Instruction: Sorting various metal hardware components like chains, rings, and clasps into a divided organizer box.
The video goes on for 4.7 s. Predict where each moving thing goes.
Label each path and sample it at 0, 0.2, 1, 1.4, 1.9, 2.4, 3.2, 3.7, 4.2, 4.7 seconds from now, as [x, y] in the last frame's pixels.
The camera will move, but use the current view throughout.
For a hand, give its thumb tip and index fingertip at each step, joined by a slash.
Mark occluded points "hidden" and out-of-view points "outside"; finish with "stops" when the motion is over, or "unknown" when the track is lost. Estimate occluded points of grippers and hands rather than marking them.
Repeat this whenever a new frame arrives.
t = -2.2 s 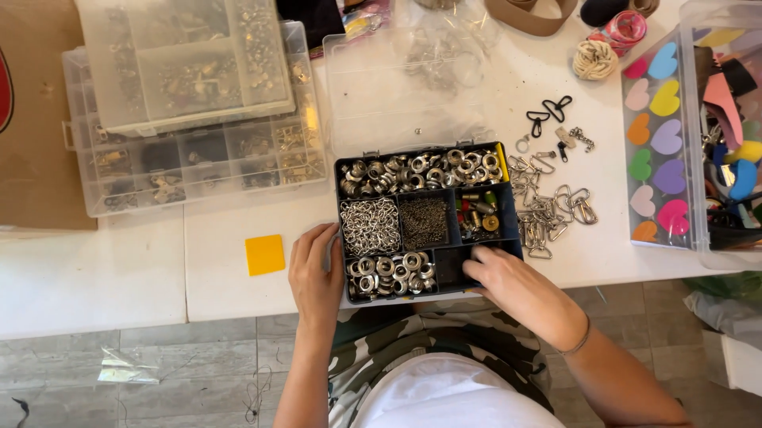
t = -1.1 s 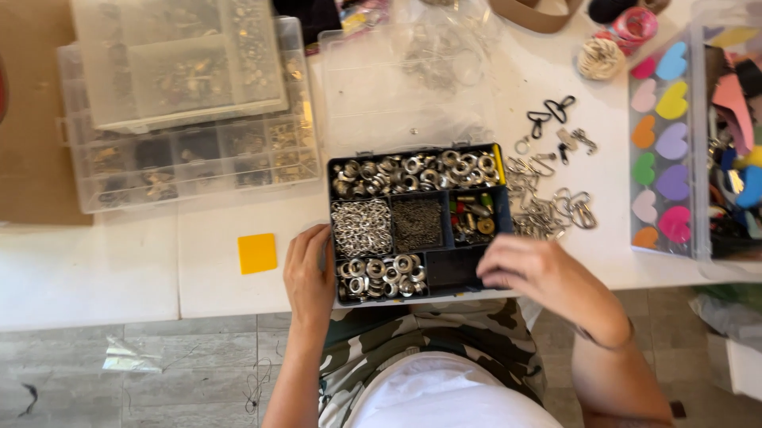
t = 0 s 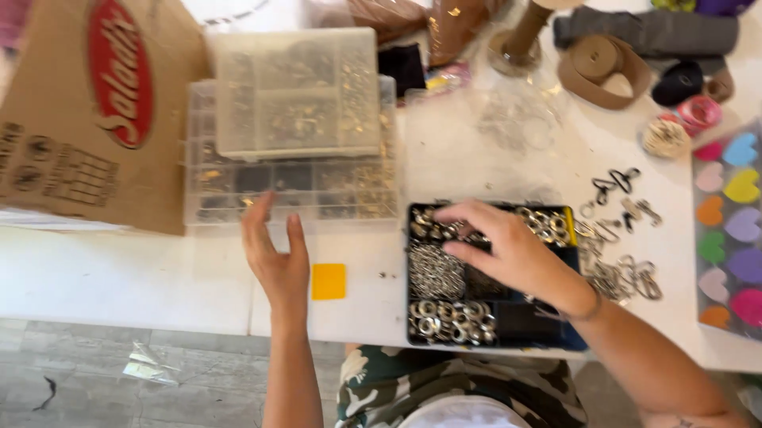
translucent compartment box with hinged lid: [298, 93] [298, 93] [290, 306] [318, 314] [332, 289] [341, 278] [339, 284] [324, 295] [335, 288] [325, 298]
left hand: [289, 215]/[272, 195] [266, 163]/[189, 138] [248, 383]/[199, 360] [273, 374]/[231, 340] [294, 349]/[247, 316] [305, 343]/[289, 331] [294, 347]/[289, 345] [270, 306]/[250, 295] [254, 336]/[238, 323] [259, 348]/[255, 332]
right hand: [447, 248]/[439, 224] [358, 179]/[382, 117] [376, 353]/[384, 293] [383, 392]/[400, 320] [365, 384]/[357, 361] [352, 342]/[339, 319] [380, 355]/[364, 325] [403, 175]/[360, 157] [375, 143]/[370, 109] [381, 168]/[403, 126]

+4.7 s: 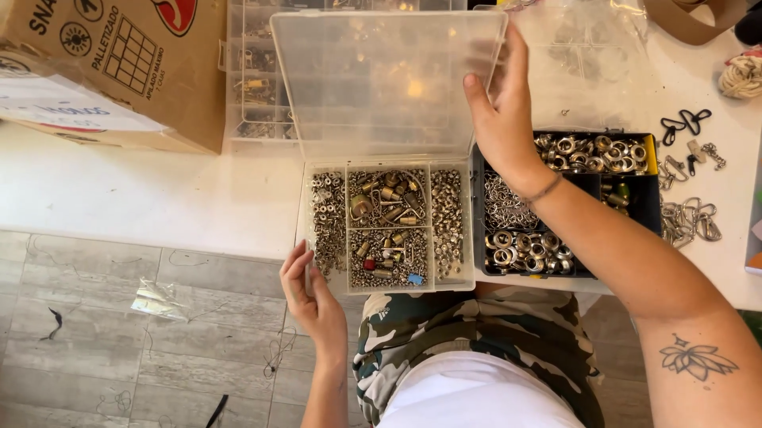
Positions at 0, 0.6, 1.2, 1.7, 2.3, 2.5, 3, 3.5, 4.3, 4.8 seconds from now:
round brass bell-shaped cap: [360, 207] hidden hidden hidden [364, 207] [364, 211] [364, 223] [408, 225] [645, 200] hidden
handful of metal cord ends: [391, 190] hidden hidden hidden [432, 195] [436, 196] [445, 201] [455, 205] [671, 206] [664, 199]
curved grey strip: [414, 190] hidden hidden [385, 212] hidden hidden hidden hidden [431, 191] [431, 191]
left hand: [313, 270]/[310, 253] [344, 212]/[351, 189] [351, 208]/[356, 196] [358, 219]/[362, 202] [363, 219]/[366, 196] [357, 212]/[359, 189] [353, 236]/[350, 201] [414, 235]/[400, 209] [610, 207]/[638, 185] [554, 216]/[572, 187]
right hand: [465, 75]/[505, 21] [376, 202]/[365, 190] [370, 190]/[367, 187] [379, 187]/[367, 180] [426, 196]/[420, 199] [400, 206]/[392, 196] [394, 209]/[380, 195] [441, 218]/[443, 197] [652, 219]/[657, 190] [650, 217]/[651, 190]

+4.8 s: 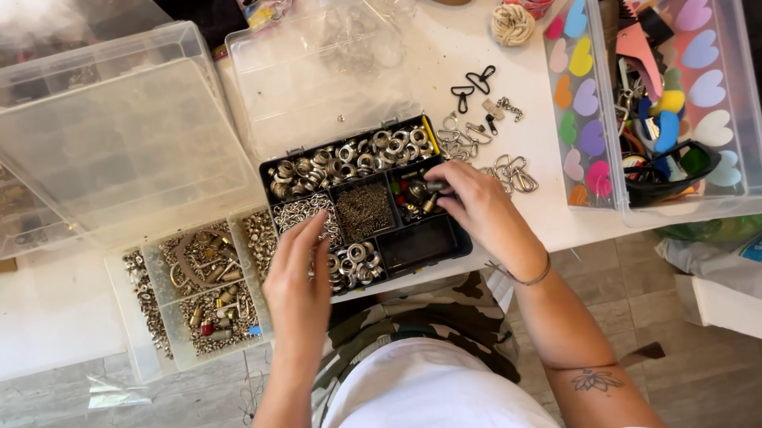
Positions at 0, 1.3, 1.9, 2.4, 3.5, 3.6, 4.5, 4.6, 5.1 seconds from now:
silver swivel clasp: hidden hidden hidden hidden [118, 290] [130, 292] [150, 302] [156, 302] [203, 287]
few small metal cord ends: hidden hidden hidden hidden [194, 239] [185, 246] [223, 254] [228, 255] [250, 260]
left hand: [324, 242]/[323, 212] [219, 258]/[200, 251] [155, 280]/[156, 263] [201, 269]/[205, 265] [43, 292]/[126, 274] [60, 285]/[130, 280] [99, 316]/[140, 287] [104, 315]/[147, 285] [176, 298]/[202, 262]
right hand: [440, 203]/[425, 180] [237, 255]/[231, 240] [209, 238]/[198, 231] [232, 253]/[225, 245] [155, 248]/[194, 249] [170, 256]/[186, 260] [238, 251]/[246, 257] [231, 247]/[232, 254] [236, 289]/[237, 263]

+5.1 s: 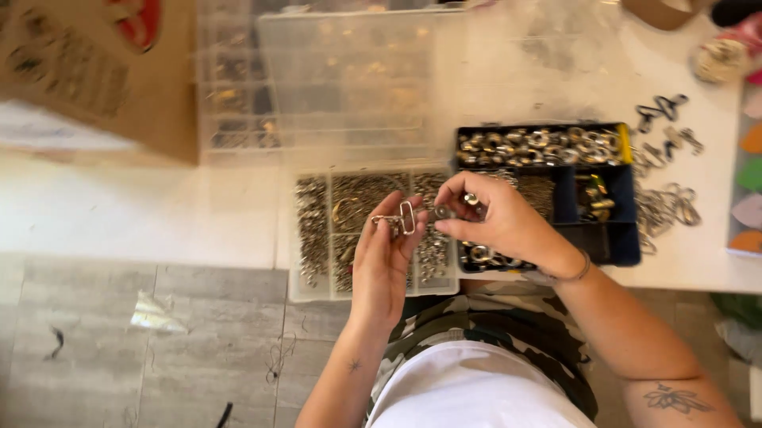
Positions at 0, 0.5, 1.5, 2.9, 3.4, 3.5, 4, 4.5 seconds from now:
silver swivel clasp: [401, 220] [557, 203] [688, 177] hidden hidden hidden hidden hidden
few small metal cord ends: [458, 206] [621, 190] hidden hidden hidden hidden hidden hidden
silver D-ring: [343, 212] [343, 212] [343, 212] hidden [343, 203] [341, 204] [419, 211] [645, 176]
curved grey strip: hidden [417, 183] [417, 183] hidden [377, 196] [376, 184] [380, 180] [380, 180]
left hand: [383, 223]/[399, 197] [551, 202]/[567, 192] [608, 195]/[642, 142] [354, 216]/[341, 202] [348, 205]/[336, 204] [350, 203]/[339, 203] [412, 211]/[412, 193] [468, 220]/[471, 193]
right hand: [438, 230]/[440, 206] [612, 198]/[615, 176] [670, 177]/[689, 167] [379, 198]/[384, 196] [398, 198]/[388, 190] [409, 188]/[394, 188] [423, 207]/[431, 188] [664, 178]/[677, 173]

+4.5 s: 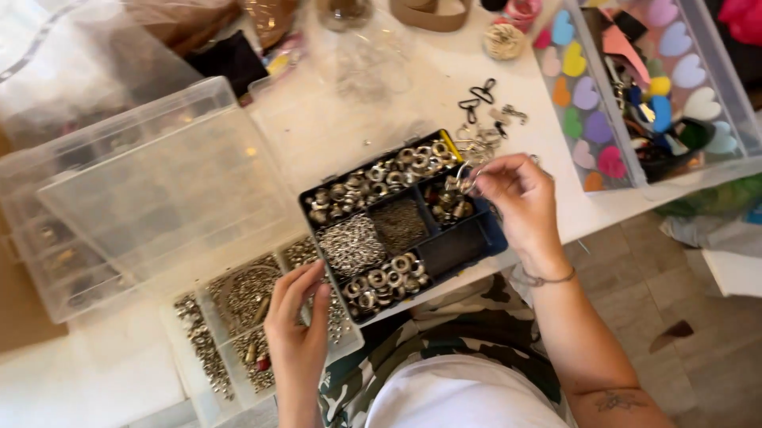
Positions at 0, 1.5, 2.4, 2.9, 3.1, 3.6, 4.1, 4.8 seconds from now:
silver D-ring: [467, 178] [520, 136] stops
cylindrical metal cord ends: hidden hidden [247, 288] [361, 256] [432, 211] [468, 188] hidden hidden
curved grey strip: [232, 291] [232, 291] [232, 291] [232, 291] [232, 291] [232, 291] [232, 291] [247, 295]
left hand: [327, 287]/[321, 261] [271, 294]/[261, 301] [258, 310]/[231, 286] [348, 282]/[323, 255] [378, 280]/[358, 251] [380, 281]/[365, 255] [230, 317]/[205, 309] [218, 336]/[218, 321]
right hand: [476, 178]/[484, 170] [269, 301]/[280, 302] [249, 294]/[236, 275] [368, 255]/[363, 235] [439, 213]/[440, 194] [475, 187]/[476, 172] [437, 199]/[421, 187] [267, 302]/[250, 257]

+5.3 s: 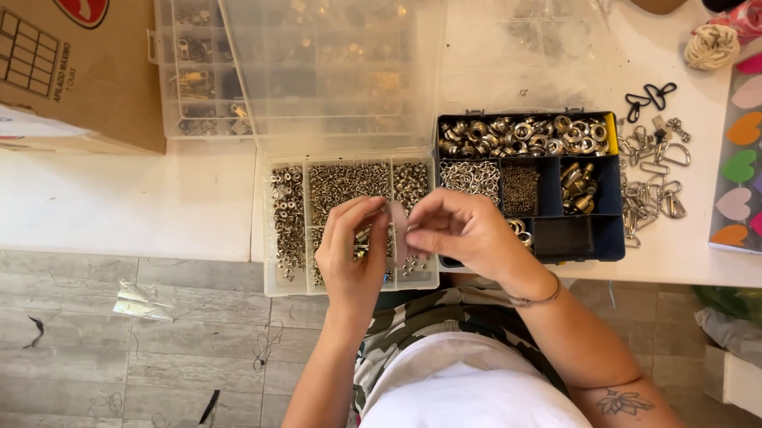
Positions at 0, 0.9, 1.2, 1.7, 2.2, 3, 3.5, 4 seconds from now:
curved grey strip: [399, 228] [655, 58] stops
brass cord end: hidden hidden hidden hidden hidden [315, 251] [313, 254] [346, 233]
small metal cord end: hidden hidden hidden hidden hidden hidden [346, 258] [381, 237]
left hand: [379, 212]/[376, 197] [331, 239]/[335, 224] [331, 247]/[330, 246] [335, 253]/[333, 253] [317, 261]/[316, 249] [315, 259]/[306, 253] [313, 259]/[310, 251] [343, 238]/[338, 228]
right hand: [409, 244]/[407, 226] [620, 101]/[641, 79] [385, 249]/[366, 257] [364, 244]/[350, 241] [355, 250]/[348, 250] [356, 247]/[353, 245] [350, 256]/[332, 249] [383, 240]/[373, 237]

